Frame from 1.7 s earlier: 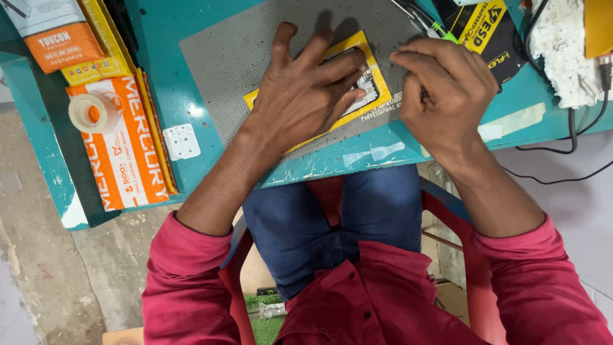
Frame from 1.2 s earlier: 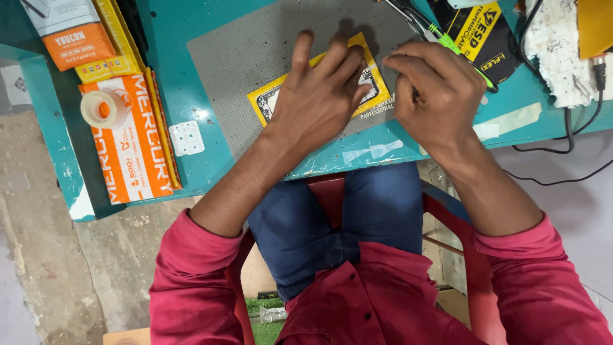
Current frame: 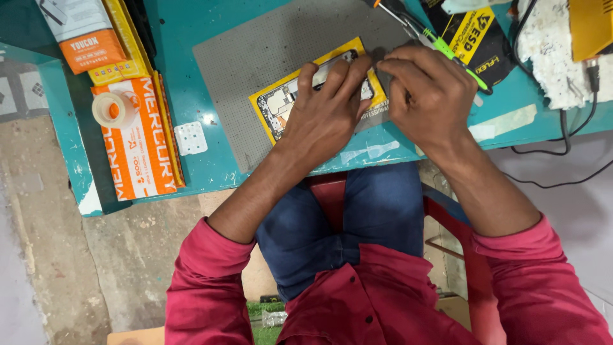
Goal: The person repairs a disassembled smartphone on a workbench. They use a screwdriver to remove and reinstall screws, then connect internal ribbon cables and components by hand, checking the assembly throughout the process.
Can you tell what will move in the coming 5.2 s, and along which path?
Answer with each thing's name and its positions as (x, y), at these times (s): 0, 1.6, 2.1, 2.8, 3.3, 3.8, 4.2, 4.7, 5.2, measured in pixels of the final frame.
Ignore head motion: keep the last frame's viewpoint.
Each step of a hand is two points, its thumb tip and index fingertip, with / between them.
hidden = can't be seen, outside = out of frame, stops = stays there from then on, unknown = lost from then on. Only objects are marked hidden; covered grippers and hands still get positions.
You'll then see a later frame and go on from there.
small black circuit board: hidden hidden hidden hidden (281, 131) (284, 117) (284, 113) (292, 117) (291, 120)
green and black cleaning brush: (448, 52) (448, 52) (448, 52) (448, 52) (448, 52) (411, 70) (379, 85) (335, 106) (334, 110)
screwdriver with dark blue and orange handle: (379, 4) outside outside outside stops
left hand: (369, 102)/(352, 86) (302, 135)/(294, 111) (297, 132)/(291, 109) (274, 135)/(268, 115) (285, 140)/(278, 103) (263, 125)/(272, 101) (260, 123)/(269, 94) (269, 124)/(278, 98) (268, 124)/(278, 100)
right hand: (406, 70)/(388, 66) outside outside outside (301, 150)/(287, 141) (509, 22)/(509, 10) (519, 14)/(521, 10) (316, 126)/(296, 121) (324, 125)/(296, 120)

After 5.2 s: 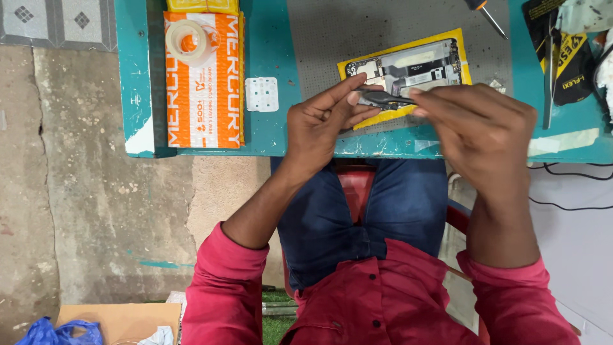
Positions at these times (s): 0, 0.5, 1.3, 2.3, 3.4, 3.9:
small black circuit board: (374, 99) (377, 101) (381, 100) (373, 91) (363, 82) (365, 79)
green and black cleaning brush: (412, 101) (419, 102) (418, 102) (400, 94) (435, 104) (435, 82)
left hand: (353, 97)/(363, 78) (353, 100)/(363, 78) (354, 100)/(365, 76) (352, 97)/(358, 64) (337, 86)/(346, 65) (338, 90)/(349, 69)
right hand: (434, 103)/(418, 90) (439, 110)/(431, 97) (446, 103)/(432, 99) (419, 97)/(408, 84) (455, 105)/(448, 90) (453, 102)/(446, 87)

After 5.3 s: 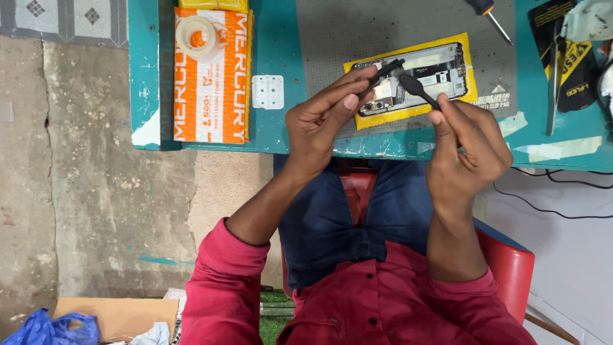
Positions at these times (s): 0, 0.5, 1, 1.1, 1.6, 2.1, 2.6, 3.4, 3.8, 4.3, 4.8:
small black circuit board: (381, 74) (376, 83) (378, 84) (383, 84) (382, 100) (382, 88) (402, 106) (413, 126) (416, 123) (458, 79) (450, 79)
green and black cleaning brush: (430, 100) (406, 99) (380, 110) (395, 105) (436, 96) (605, 55) (563, 72) stops
left hand: (354, 101)/(365, 85) (354, 101)/(357, 73) (357, 102)/(353, 62) (358, 103)/(354, 60) (365, 110)/(363, 72) (361, 105)/(359, 74) (382, 124)/(382, 108) (387, 143)/(385, 141) (399, 150)/(401, 129) (381, 135)/(387, 100) (389, 156)/(408, 100)
right hand: (430, 111)/(445, 96) (410, 109)/(413, 94) (412, 116)/(398, 108) (419, 116)/(403, 105) (456, 92)/(440, 89) (605, 82)/outside (399, 135)/(441, 93) (392, 149)/(424, 122) (406, 155)/(431, 117) (464, 104)/(462, 71) (459, 105)/(454, 71)

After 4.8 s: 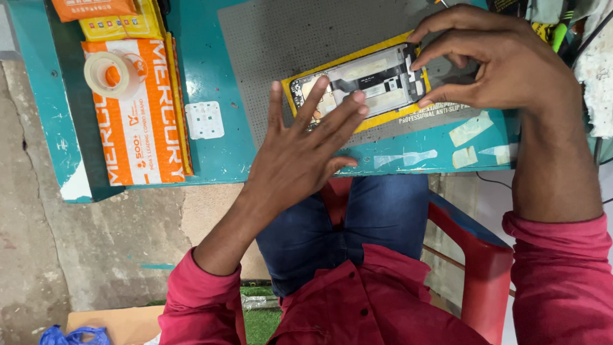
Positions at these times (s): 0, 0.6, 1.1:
left hand: (352, 168)/(362, 108) (390, 167)/(406, 91) (391, 164)/(391, 92)

